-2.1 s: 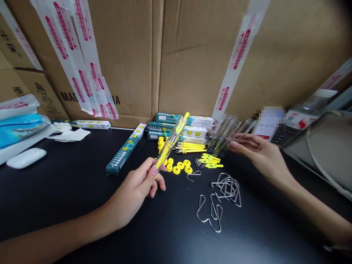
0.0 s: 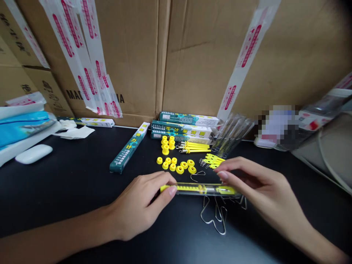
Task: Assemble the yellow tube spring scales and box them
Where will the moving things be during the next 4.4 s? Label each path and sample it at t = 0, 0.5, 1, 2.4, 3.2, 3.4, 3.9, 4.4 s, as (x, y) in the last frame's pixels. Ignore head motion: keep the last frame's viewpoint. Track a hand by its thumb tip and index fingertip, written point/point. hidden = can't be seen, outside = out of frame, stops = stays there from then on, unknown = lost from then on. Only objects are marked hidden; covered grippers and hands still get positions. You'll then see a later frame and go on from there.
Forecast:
clear tube spring scale with yellow insert: (197, 190) (191, 188) (177, 181) (168, 172) (176, 186) (175, 186) (175, 188) (173, 189)
wide yellow flanged cap: (165, 150) (165, 150) (165, 150) (184, 145) (212, 175) (211, 177) (208, 180) (203, 178)
left hand: (174, 185)/(175, 195) (176, 201)/(172, 200) (172, 190)/(179, 180) (172, 177)/(172, 161) (175, 193)/(180, 179) (175, 195)/(180, 181) (174, 197)/(182, 182) (174, 197)/(183, 184)
right hand: (218, 174)/(217, 172) (213, 181)/(212, 166) (209, 179)/(202, 164) (182, 146)/(186, 145) (211, 177)/(209, 169) (210, 178)/(210, 168) (208, 181)/(206, 173) (207, 183)/(204, 169)

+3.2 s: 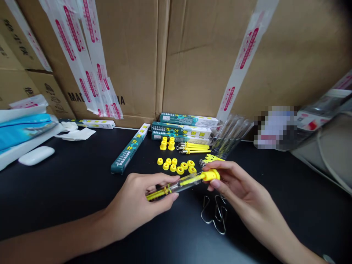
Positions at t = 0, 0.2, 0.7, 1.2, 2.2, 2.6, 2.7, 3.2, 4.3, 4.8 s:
clear tube spring scale with yellow insert: (176, 186) (176, 187) (176, 189) (174, 190) (171, 191) (170, 190) (170, 191) (170, 192) stops
wide yellow flanged cap: (211, 175) (210, 177) (207, 181) (202, 178) (200, 182) (199, 177) (199, 177) (198, 178) (199, 185) (202, 183)
left hand: (175, 194)/(181, 180) (175, 195)/(181, 181) (175, 197)/(182, 182) (174, 198)/(183, 185) (174, 197)/(182, 184) (170, 197)/(180, 184) (169, 199)/(180, 187) (166, 209)/(183, 186) (173, 201)/(187, 182) (174, 200)/(188, 182)
right hand: (211, 178)/(208, 169) (210, 178)/(210, 169) (208, 181)/(205, 174) (206, 183)/(204, 170) (203, 188)/(201, 181) (203, 181)/(198, 174) (203, 181)/(198, 173) (203, 181)/(198, 170) (202, 191)/(200, 176) (210, 184)/(205, 166)

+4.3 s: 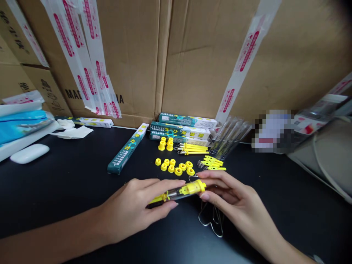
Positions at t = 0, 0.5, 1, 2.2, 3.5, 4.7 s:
clear tube spring scale with yellow insert: (169, 195) (170, 195) (171, 196) (168, 189) (168, 190) (179, 194)
wide yellow flanged cap: (197, 187) (200, 185) (201, 188) (194, 179) (194, 180) (208, 178)
small yellow round nut: (173, 162) (173, 162) (173, 162) (203, 175) (203, 177) (218, 174)
left hand: (170, 203)/(185, 183) (172, 202)/(187, 183) (172, 205)/(186, 185) (169, 195)/(182, 178) (170, 198)/(183, 180) (161, 228)/(193, 185)
right hand: (200, 193)/(198, 178) (208, 186)/(203, 168) (188, 165)/(181, 161) (203, 178)/(200, 170) (204, 178)/(199, 180) (203, 182)/(197, 165)

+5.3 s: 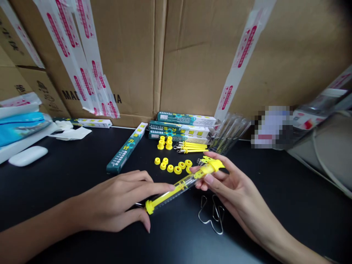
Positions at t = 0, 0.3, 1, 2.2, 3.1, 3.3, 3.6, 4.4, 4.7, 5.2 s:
clear tube spring scale with yellow insert: (181, 187) (183, 187) (184, 182) (186, 184) (185, 184) (184, 184) (184, 185) (186, 179) (181, 174) (185, 177)
wide yellow flanged cap: (210, 169) (211, 167) (215, 166) (214, 168) (213, 168) (213, 167) (211, 167) (212, 161) (210, 155) (209, 160)
small yellow round nut: (218, 164) (220, 162) (225, 162) (226, 162) (223, 162) (223, 162) (222, 162) (221, 157) (218, 152) (218, 155)
left hand: (153, 216)/(172, 189) (157, 220)/(175, 212) (148, 194)/(172, 181) (154, 209)/(176, 185) (153, 207)/(178, 185) (154, 206)/(179, 184) (154, 209)/(175, 184) (154, 209)/(172, 182) (136, 196)/(161, 176) (142, 200)/(170, 183)
right hand: (206, 172)/(205, 152) (207, 173)/(209, 153) (223, 160)/(211, 155) (219, 166)/(221, 171) (218, 165)/(211, 160) (217, 164)/(217, 171) (217, 164)/(213, 156) (219, 157)/(212, 152) (219, 151)/(211, 152) (214, 158)/(206, 158)

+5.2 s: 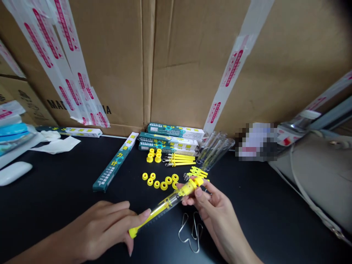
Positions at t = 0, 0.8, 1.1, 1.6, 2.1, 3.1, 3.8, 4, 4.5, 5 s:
clear tube spring scale with yellow insert: (166, 205) (161, 203) (163, 205) (163, 211) (162, 215) (156, 212) (157, 212) (157, 209) (162, 209) (168, 204)
wide yellow flanged cap: (190, 187) (185, 185) (188, 188) (186, 189) (186, 193) (183, 192) (184, 193) (183, 191) (185, 186) (191, 185)
small yellow round nut: (199, 181) (194, 180) (197, 183) (193, 183) (193, 185) (190, 187) (192, 187) (191, 186) (191, 180) (198, 181)
left hand: (124, 230)/(151, 212) (127, 226)/(146, 209) (129, 226)/(149, 209) (126, 241)/(152, 219) (129, 248)/(159, 227) (116, 246)/(134, 219) (118, 243)/(136, 219) (120, 239)/(138, 212) (131, 246)/(145, 221) (138, 222)/(154, 214)
right hand: (195, 185)/(189, 181) (192, 185)/(185, 167) (194, 187)/(188, 174) (193, 187)/(189, 178) (193, 189)/(193, 191) (190, 190)/(186, 174) (190, 190)/(190, 188) (191, 190)/(188, 178) (191, 184)/(186, 168) (198, 184)/(192, 172)

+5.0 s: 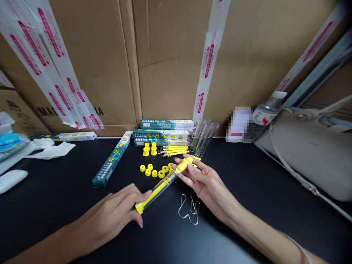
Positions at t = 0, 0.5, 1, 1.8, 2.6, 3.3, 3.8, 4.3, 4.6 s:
clear tube spring scale with yellow insert: (164, 184) (166, 192) (165, 197) (163, 197) (162, 198) (162, 197) (162, 198) (163, 200) (164, 201)
wide yellow flanged cap: (183, 165) (185, 170) (184, 173) (182, 172) (181, 174) (182, 173) (183, 174) stops
small yellow round nut: (189, 160) (191, 164) (190, 166) (188, 167) (187, 167) (187, 168) (188, 168) stops
left hand: (139, 205)/(152, 196) (137, 220)/(153, 209) (138, 228)/(152, 219) (145, 233)/(143, 241) (139, 233)/(145, 234) (139, 232)/(145, 233) (137, 234)/(145, 234) (135, 235)/(146, 235) (136, 236)/(148, 237)
right hand: (189, 162)/(183, 154) (190, 168)/(185, 157) (189, 170)/(189, 173) (187, 170)/(184, 161) (185, 171)/(180, 157) (186, 172)/(182, 160) (186, 172)/(180, 169) (188, 172)/(183, 158) (187, 173)/(183, 167)

